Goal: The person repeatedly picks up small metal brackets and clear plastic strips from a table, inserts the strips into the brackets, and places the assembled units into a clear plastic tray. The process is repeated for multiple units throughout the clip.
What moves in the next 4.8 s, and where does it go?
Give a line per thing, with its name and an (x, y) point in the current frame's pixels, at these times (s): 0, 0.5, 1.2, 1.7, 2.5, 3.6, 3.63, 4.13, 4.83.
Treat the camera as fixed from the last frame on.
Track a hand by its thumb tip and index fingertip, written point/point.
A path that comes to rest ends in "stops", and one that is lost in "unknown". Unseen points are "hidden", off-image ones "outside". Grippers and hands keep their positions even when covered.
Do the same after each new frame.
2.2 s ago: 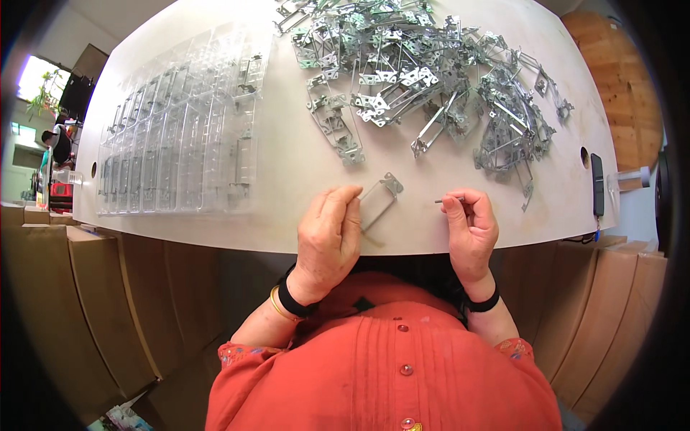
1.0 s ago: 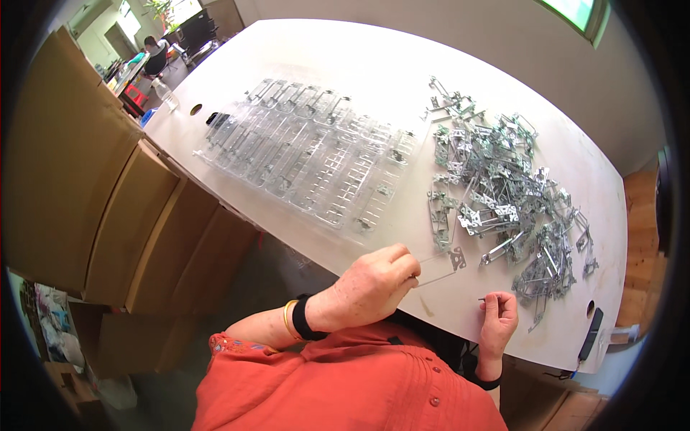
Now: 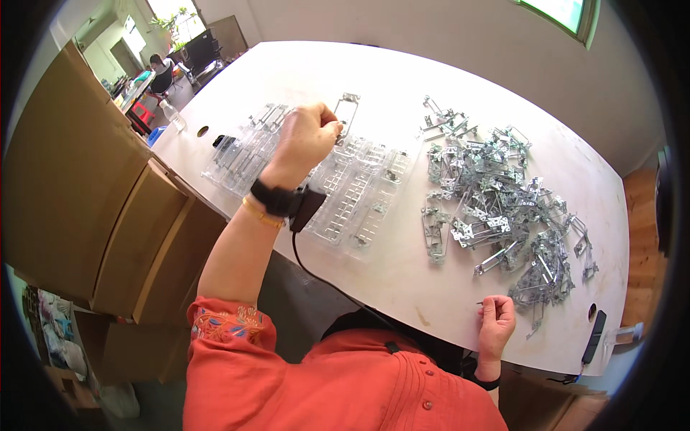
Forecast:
rectangular metal bracket: (344, 117) (349, 134) (351, 140) (352, 139) (358, 139) stops
rectangular metal bracket: (434, 238) (434, 238) (434, 238) (434, 238) (430, 239) (436, 242) (436, 241) (444, 294) (438, 293)
left hand: (338, 125)/(334, 127) (345, 135)/(342, 134) (345, 140)/(344, 140) (346, 136)/(340, 133) (431, 267)/(435, 251) (432, 264)/(431, 258) (433, 263)/(432, 258) (425, 306)/(437, 292) (433, 307)/(447, 287)

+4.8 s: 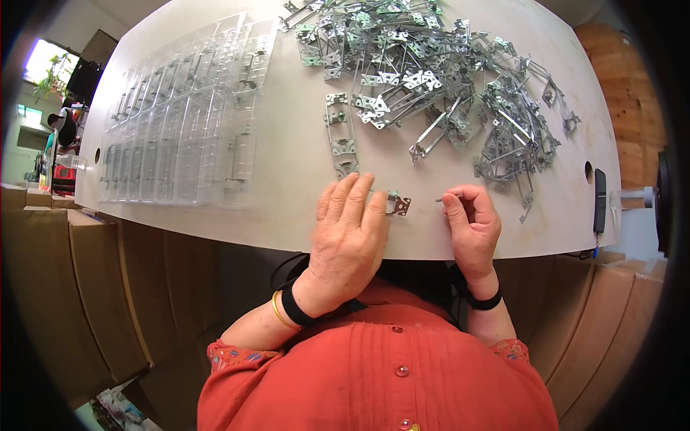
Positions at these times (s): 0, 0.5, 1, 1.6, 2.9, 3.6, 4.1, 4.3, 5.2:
rectangular metal bracket: (377, 201) (374, 211) (388, 187) (374, 187) (391, 212) stops
thin metal pin: (446, 199) (444, 202) (453, 199) (448, 198) (433, 200) (429, 203) stops
left hand: (378, 222)/(383, 190) (407, 229)/(419, 204) (396, 198)/(391, 194) (347, 202)/(338, 184) (370, 227)/(366, 198) stops
right hand: (446, 198)/(450, 196) (446, 200)/(449, 197) (454, 197)/(458, 194) (449, 196)/(453, 195) (437, 199)/(439, 193) (429, 203)/(433, 198) stops

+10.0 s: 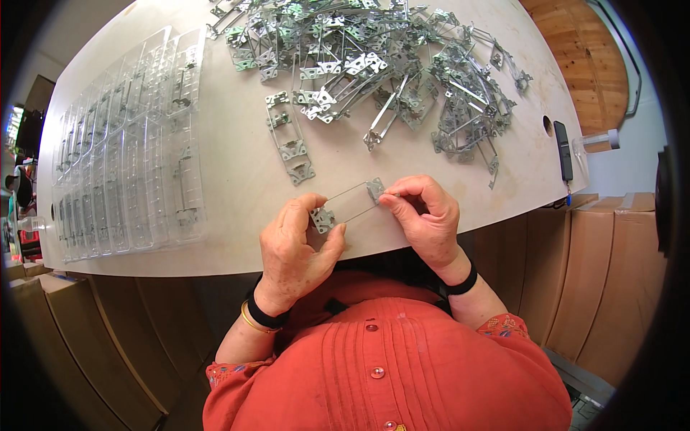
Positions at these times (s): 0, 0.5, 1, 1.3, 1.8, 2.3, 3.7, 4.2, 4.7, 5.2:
rectangular metal bracket: (348, 205) (348, 205) (348, 205) (351, 205) (354, 206) (355, 204) (357, 205) (363, 203) (358, 210) (358, 208)
thin metal pin: (389, 195) (390, 194) (392, 194) (395, 193) (396, 193) (398, 191) (401, 186) (388, 200) (391, 201) (385, 199)
left hand: (336, 226)/(322, 200) (336, 227)/(322, 201) (336, 227)/(322, 202) (339, 225)/(324, 201) (344, 226)/(330, 201) (347, 223)/(331, 198) (341, 220)/(332, 189) (346, 211)/(331, 174) (350, 206)/(342, 182) (348, 205)/(350, 187)
right hand: (384, 200)/(393, 193) (386, 199)/(393, 192) (390, 196)/(394, 190) (392, 195)/(397, 190) (393, 195)/(399, 191) (397, 192)/(403, 188) (408, 185)/(411, 179) (390, 202)/(395, 195) (388, 204)/(397, 196) (383, 203)/(388, 195)

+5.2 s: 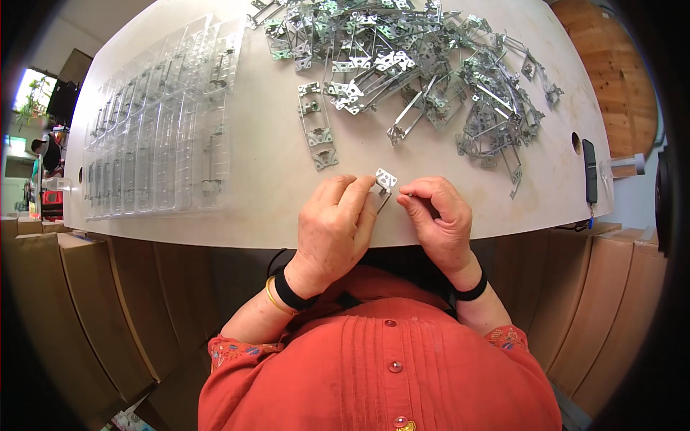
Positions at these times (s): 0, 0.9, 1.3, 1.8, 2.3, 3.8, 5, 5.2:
rectangular metal bracket: (376, 199) (379, 208) (377, 204) (381, 213) stops
thin metal pin: (404, 194) (416, 193) (428, 191) (420, 184) (416, 182) (409, 186) stops
left hand: (367, 195)/(371, 178) (373, 220)/(380, 181) (373, 217)/(375, 176) (378, 226)/(380, 190) (381, 228)/(383, 196) (383, 228)/(385, 196) unknown
right hand: (401, 198)/(407, 191) (415, 196)/(418, 187) (423, 192)/(429, 186) (417, 186)/(420, 177) (411, 186)/(416, 177) (406, 189)/(409, 178) stops

